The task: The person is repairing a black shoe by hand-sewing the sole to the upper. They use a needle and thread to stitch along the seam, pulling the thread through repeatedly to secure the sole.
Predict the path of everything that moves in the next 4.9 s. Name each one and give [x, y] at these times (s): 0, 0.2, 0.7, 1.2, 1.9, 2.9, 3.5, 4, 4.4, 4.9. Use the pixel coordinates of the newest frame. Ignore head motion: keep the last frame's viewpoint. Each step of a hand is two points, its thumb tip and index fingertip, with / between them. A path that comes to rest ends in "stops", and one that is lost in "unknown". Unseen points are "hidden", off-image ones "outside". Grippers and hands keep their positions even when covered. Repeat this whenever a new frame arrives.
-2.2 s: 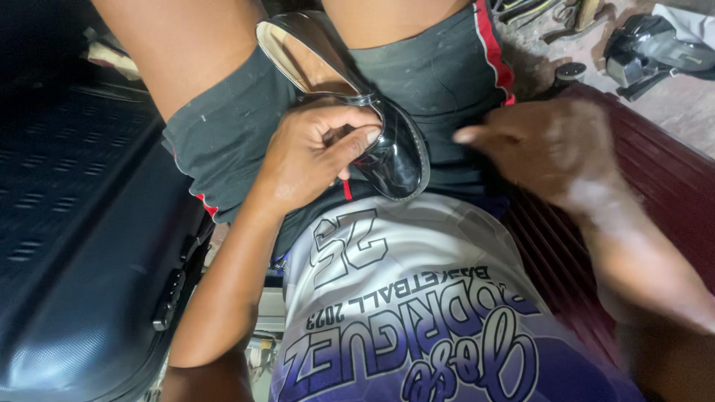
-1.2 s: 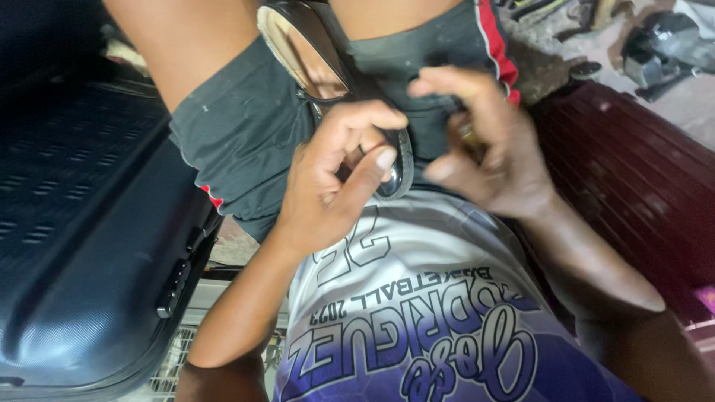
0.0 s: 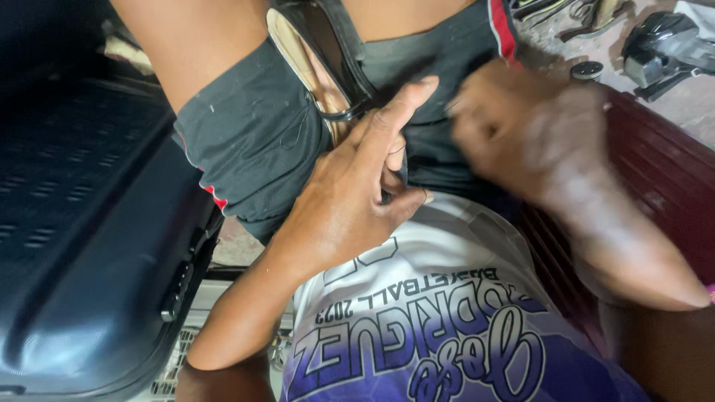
black patent leather strap shoe: [346, 95] [348, 93] [346, 92] [358, 93] [358, 96] [353, 117] [357, 125] [359, 120] [361, 115] [362, 114]
sewing awl with metal needle: hidden hidden [428, 172] [444, 151] [444, 149] [448, 205] [447, 200] hidden hidden hidden
thin black thread: [430, 109] [424, 111] [410, 118] [421, 127] [434, 139] hidden hidden hidden hidden hidden
left hand: [424, 198]/[422, 73] [427, 197]/[423, 58] [428, 179]/[430, 64] [365, 137]/[370, 119] [355, 157]/[346, 142] [272, 189]/[276, 183] [368, 184]/[377, 165] [373, 176]/[353, 186] [374, 173]/[341, 182] [372, 166]/[350, 176]
right hand: [485, 99]/[515, 90] [633, 50]/[643, 34] [445, 158]/[433, 133] [401, 189]/[421, 118] [397, 184]/[405, 116] [406, 223]/[418, 158] [405, 227]/[413, 154] [487, 185]/[471, 108] [425, 144]/[397, 147] [452, 144]/[437, 147]

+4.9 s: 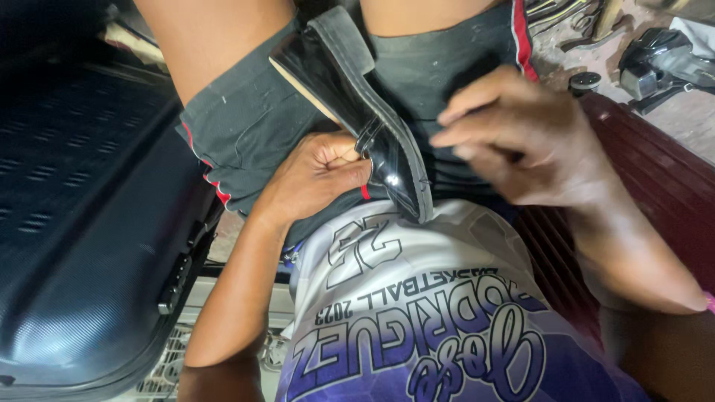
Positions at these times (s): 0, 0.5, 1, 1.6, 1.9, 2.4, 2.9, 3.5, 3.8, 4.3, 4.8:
black patent leather strap shoe: [366, 114] [364, 111] [372, 105] [368, 103] [375, 103] [349, 101] [341, 110] [339, 109] [344, 108] [359, 102] [361, 112]
sewing awl with metal needle: hidden [465, 167] [470, 147] [476, 122] [479, 108] [453, 141] [431, 168] [415, 173] [413, 168] [412, 163] [418, 158]
thin black thread: hidden [435, 175] [428, 160] [419, 141] [414, 131] [444, 162] [251, 167] [251, 167] [251, 167] [251, 167] hidden
left hand: [374, 166]/[352, 176] [372, 161]/[346, 176] [371, 158]/[353, 154] [385, 157]/[385, 150] [389, 149]/[356, 153] [384, 168]/[372, 165] [379, 170]/[366, 178] [381, 171]/[366, 179] [385, 175]/[364, 175] [394, 177]/[364, 171] [291, 151]/[294, 159]
right hand: [457, 148]/[444, 150] [463, 178]/[459, 170] [482, 167]/[488, 186] [455, 161]/[460, 179] [438, 129]/[455, 156] [554, 105]/[531, 141] [472, 174]/[450, 170] [454, 185]/[424, 165] [456, 179]/[426, 163] [444, 162]/[431, 157] [437, 152]/[443, 144]

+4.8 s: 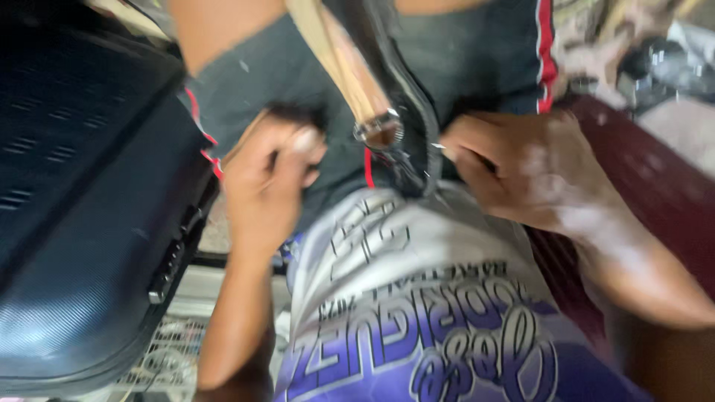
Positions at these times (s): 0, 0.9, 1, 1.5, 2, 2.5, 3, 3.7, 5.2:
black patent leather strap shoe: [382, 95] [389, 90] [384, 95] [338, 119] [342, 117] [381, 90] [394, 85] [386, 68] [391, 69]
sewing awl with metal needle: [440, 146] [453, 143] [444, 150] [435, 195] [434, 185] [441, 145] hidden hidden hidden
left hand: [306, 133]/[308, 143] [329, 143]/[339, 156] [349, 138]/[364, 151] [367, 195]/[364, 190] [376, 188]/[369, 180] [391, 144]/[394, 149] [413, 129]/[407, 139] [455, 182]/[459, 134] [454, 189]/[474, 44]
right hand: [460, 141]/[466, 133] [475, 151]/[464, 142] [472, 154]/[456, 148] [464, 209]/[447, 190] [468, 199]/[450, 178] [454, 164]/[471, 161] [463, 151]/[513, 161] [484, 171]/[553, 176] [571, 66]/[562, 75]

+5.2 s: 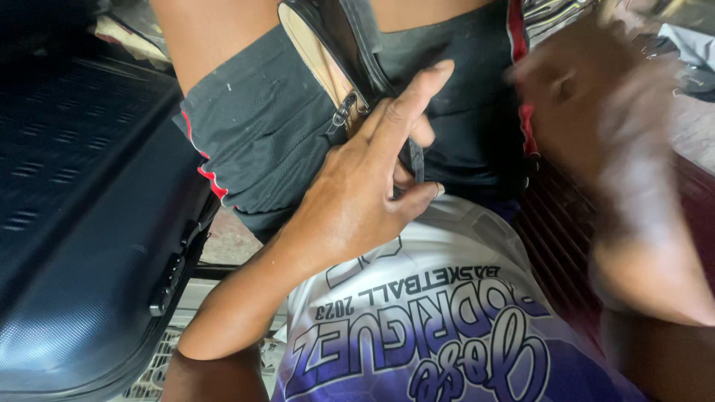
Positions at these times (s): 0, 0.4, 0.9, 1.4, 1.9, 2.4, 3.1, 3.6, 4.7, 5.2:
black patent leather strap shoe: [363, 84] [359, 87] [359, 98] [369, 97] [370, 95] [374, 93] [362, 93] [356, 89] [358, 92] [347, 86]
sewing awl with metal needle: hidden hidden [474, 153] [459, 141] [454, 141] [456, 141] [453, 141] hidden [469, 110] [429, 160]
thin black thread: hidden hidden hidden [448, 128] hidden hidden [223, 102] [212, 115] [220, 115] hidden
left hand: [436, 193]/[438, 56] [434, 183]/[425, 41] [347, 144]/[363, 125] [323, 122]/[290, 152] [321, 155]/[262, 181] [252, 124]/[261, 119] [370, 130]/[337, 134] [356, 141]/[360, 127] [392, 144]/[372, 152] [382, 157]/[358, 160]
right hand: [543, 66]/[535, 76] [491, 151]/[484, 136] [455, 175]/[453, 114] [411, 175]/[426, 110] [405, 173]/[418, 109] [413, 174]/[425, 103] [413, 183]/[432, 117] [479, 123]/[486, 132] [487, 103]/[455, 137] [472, 170]/[444, 156]

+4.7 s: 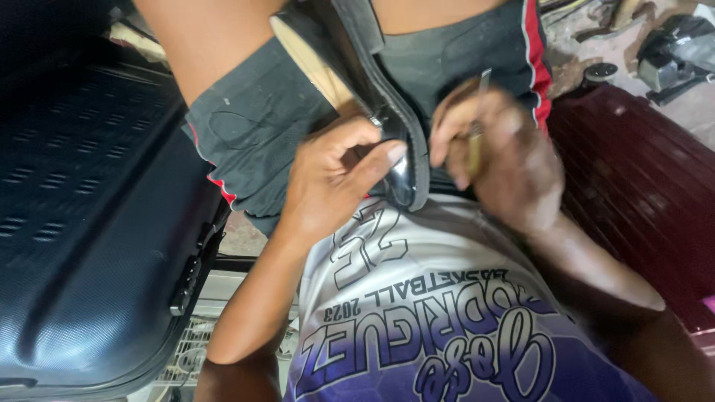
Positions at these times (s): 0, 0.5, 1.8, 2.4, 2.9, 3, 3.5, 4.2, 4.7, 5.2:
black patent leather strap shoe: [366, 98] [355, 93] [371, 89] [374, 94] [387, 102] [386, 100] [388, 109] [383, 113] [377, 110] [378, 100]
sewing awl with metal needle: [477, 121] [436, 168] [418, 142] [437, 135] [452, 138] [452, 134] [456, 139] [440, 149] [433, 148] [436, 140]
left hand: [399, 151]/[379, 158] [388, 164]/[364, 165] [406, 165]/[389, 135] [214, 146]/[221, 162] [355, 160]/[339, 125] [335, 154]/[322, 148] [391, 145]/[400, 129] [384, 137]/[386, 131] [386, 146]/[387, 152] [391, 144]/[393, 145]
right hand: [495, 114]/[462, 148] [479, 179]/[451, 165] [448, 139]/[440, 149] [457, 139]/[444, 134] [473, 144]/[457, 135] [474, 144]/[459, 136] [479, 142]/[462, 135] [465, 152]/[450, 143] [462, 149]/[438, 141] [457, 143]/[458, 145]

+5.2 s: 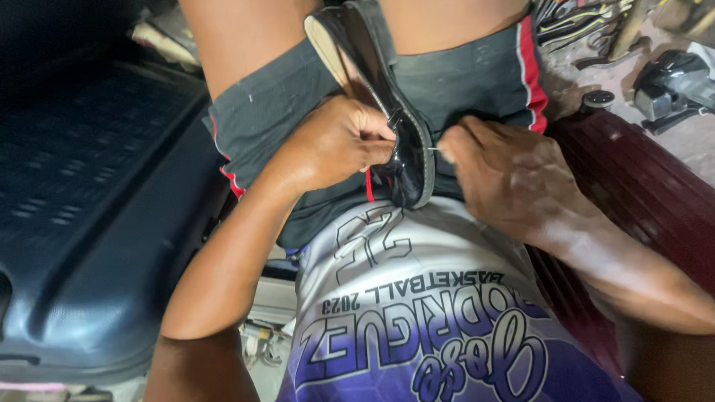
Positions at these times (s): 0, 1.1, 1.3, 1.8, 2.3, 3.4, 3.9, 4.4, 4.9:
black patent leather strap shoe: [380, 109] [367, 97] [370, 96] [370, 110] [362, 106] stops
sewing awl with metal needle: [435, 148] hidden hidden [461, 176] hidden [493, 147] [488, 149] [483, 152] hidden
thin black thread: hidden hidden hidden hidden [376, 165] hidden [350, 133] hidden hidden
left hand: [391, 151]/[393, 153] [457, 173]/[457, 151] [439, 165]/[441, 153] [397, 178]/[405, 150] [364, 160]/[378, 132] [375, 158]/[379, 117] [346, 153]/[350, 116] [393, 177]/[404, 129] [420, 202]/[423, 79]
right hand: [455, 152]/[455, 154] [464, 173]/[530, 180] [457, 181]/[510, 171] [434, 211]/[448, 162] [465, 123]/[448, 108] [475, 175]/[465, 189] [396, 164]/[392, 145] [472, 181]/[471, 185] [459, 116]/[463, 116]

